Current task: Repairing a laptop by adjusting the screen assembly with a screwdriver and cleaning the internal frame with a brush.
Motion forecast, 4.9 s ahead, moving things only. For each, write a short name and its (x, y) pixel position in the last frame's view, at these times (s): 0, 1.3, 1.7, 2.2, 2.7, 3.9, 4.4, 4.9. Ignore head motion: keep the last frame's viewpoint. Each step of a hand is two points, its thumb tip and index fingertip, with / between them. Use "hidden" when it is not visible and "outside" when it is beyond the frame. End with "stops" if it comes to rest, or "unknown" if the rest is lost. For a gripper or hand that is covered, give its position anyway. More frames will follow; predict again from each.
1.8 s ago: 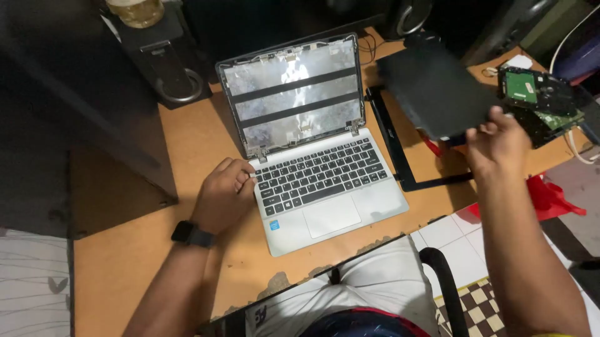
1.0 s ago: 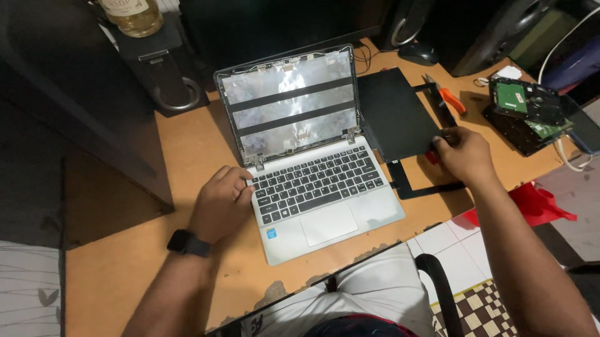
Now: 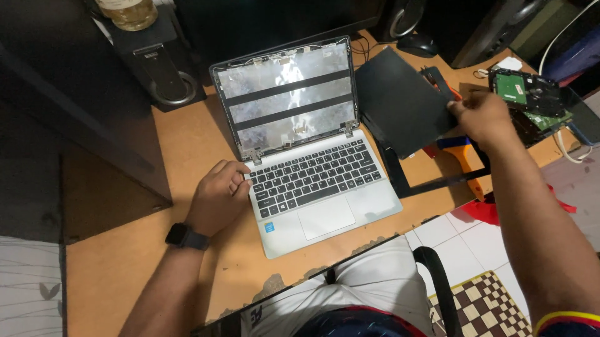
black laptop LCD panel: (403, 103) (396, 120) (393, 119) (397, 122) (399, 118) (407, 123) (407, 120) (387, 97)
black screen bezel frame: (431, 133) (425, 140) (421, 137) (427, 141) (431, 134) (437, 142) (440, 135) (437, 146)
orange-handled paintbrush: (457, 150) (457, 150) (460, 147) (465, 143) (502, 148) hidden (506, 142) (506, 142)
long red-handled screwdriver: hidden hidden hidden hidden (425, 131) (452, 47) (448, 49) (441, 67)
small red-handled screwdriver: (428, 151) (428, 151) (421, 131) hidden hidden (457, 131) (464, 122) (462, 126)
left hand: (243, 181)/(248, 174) (389, 79)/(400, 84) (388, 71)/(394, 80) (399, 69)/(401, 84) (394, 66)/(400, 81) (431, 84)/(439, 84) (425, 105)/(459, 81) (436, 140)/(431, 113)
right hand: (451, 103)/(455, 109) (454, 80)/(441, 64) (418, 133)/(412, 128) (458, 162)/(469, 140) (455, 138)/(462, 126) (470, 100)/(467, 107) (473, 92)/(464, 99) (458, 106)/(452, 115)

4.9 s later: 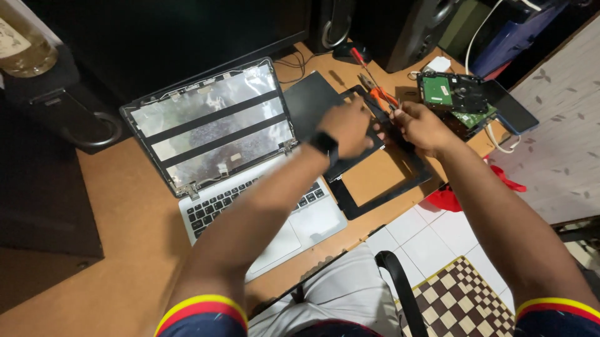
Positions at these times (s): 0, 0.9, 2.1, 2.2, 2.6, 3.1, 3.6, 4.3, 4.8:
black laptop LCD panel: (319, 108) (330, 105) (330, 110) (334, 109) (337, 114) stops
black screen bezel frame: (370, 153) (367, 133) (360, 137) stops
long red-handled screwdriver: (367, 72) (356, 65) (358, 56) (361, 62) (365, 133) (378, 127) (207, 275) (147, 299) (279, 257)
small red-handled screwdriver: (398, 126) hidden hidden hidden hidden hidden hidden (343, 202) (346, 205)
left hand: (372, 145)/(366, 117) (369, 133)/(378, 118) (375, 145)/(375, 148) (373, 146)/(374, 148) (323, 226)/(317, 219) (202, 260)/(209, 236) (183, 277)/(205, 279) (142, 316)/(147, 305) (273, 292)/(281, 262)
right hand: (388, 109)/(385, 118) (391, 93)/(394, 91) (395, 96)/(399, 91) (400, 104)/(400, 99) (402, 161)/(402, 158) (410, 176)/(411, 176) (328, 256)/(302, 245) (348, 209)/(339, 195) (285, 308)/(291, 244)

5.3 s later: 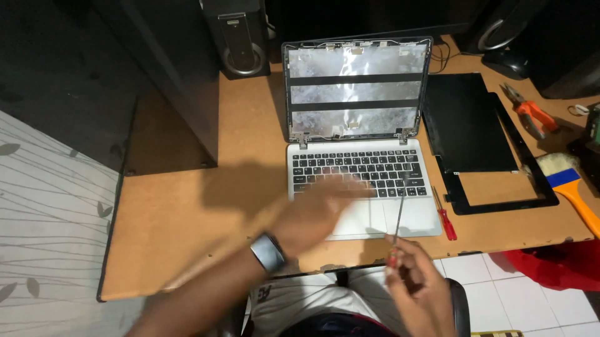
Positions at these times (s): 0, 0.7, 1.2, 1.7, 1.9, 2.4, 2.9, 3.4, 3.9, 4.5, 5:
long red-handled screwdriver: (396, 234) (442, 210) (439, 208) (437, 209) (440, 207) (441, 207) (439, 204) (439, 213) (438, 207) (436, 214) (436, 216)
left hand: (353, 196)/(374, 194) (301, 121)/(306, 108) (297, 114)/(297, 119) (336, 153)/(333, 138) (336, 150)/(330, 138) (345, 154)/(325, 147) (339, 147)/(321, 145) (286, 104)/(280, 84) (297, 117)/(290, 123) (301, 116)/(303, 110) (302, 118)/(302, 109)
right hand: (385, 273)/(387, 237) (462, 239)/(456, 227) (450, 239)/(449, 229) (447, 235)/(438, 245) (449, 237)/(449, 238) (448, 235)/(442, 237) (447, 233)/(448, 224) (450, 242)/(450, 234) (445, 233)/(433, 238) (442, 240)/(443, 222) (441, 240)/(446, 223)

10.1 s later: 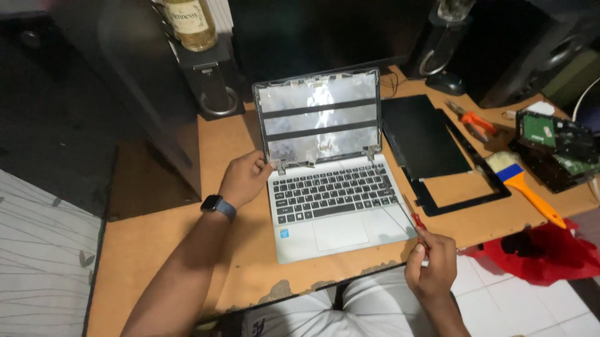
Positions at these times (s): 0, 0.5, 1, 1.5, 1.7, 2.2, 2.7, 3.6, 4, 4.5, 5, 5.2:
long red-handled screwdriver: (411, 221) (412, 226) (412, 221) (411, 220) (418, 218) (422, 208) (419, 212) (418, 215) (416, 217) stops
left hand: (272, 164)/(257, 173) (271, 161)/(260, 170) (271, 162)/(261, 172) (268, 162)/(260, 172) (269, 162)/(261, 172) (268, 161)/(266, 160) (269, 163)/(258, 172) stops
right hand: (422, 246)/(421, 229) (422, 246)/(421, 228) (422, 245)/(422, 225) (423, 242)/(423, 225) (432, 237)/(430, 223) (435, 233)/(430, 220) (431, 237)/(428, 224) (428, 238)/(426, 226) stops

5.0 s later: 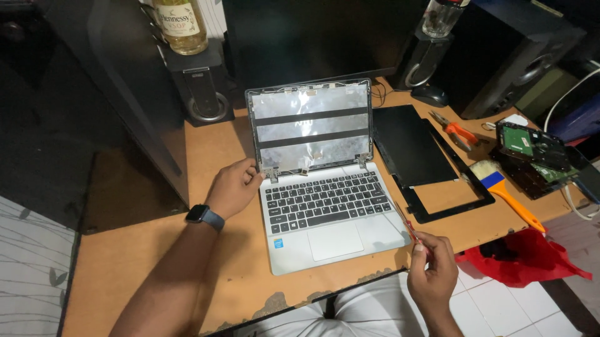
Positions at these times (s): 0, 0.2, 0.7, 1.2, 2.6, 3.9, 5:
long red-handled screwdriver: (406, 225) (406, 224) (407, 225) (407, 225) (421, 219) (350, 230) (398, 234)
left hand: (261, 173)/(251, 181) (261, 174)/(251, 180) (262, 173)/(255, 178) (262, 173)/(255, 177) (260, 173)/(256, 176) (259, 174)/(258, 168) (261, 172)/(256, 171)
right hand: (421, 246)/(416, 234) (420, 245)/(416, 233) (420, 247)/(416, 235) (421, 247)/(416, 235) (433, 244)/(427, 230) (362, 245)/(361, 233) (404, 246)/(403, 233)

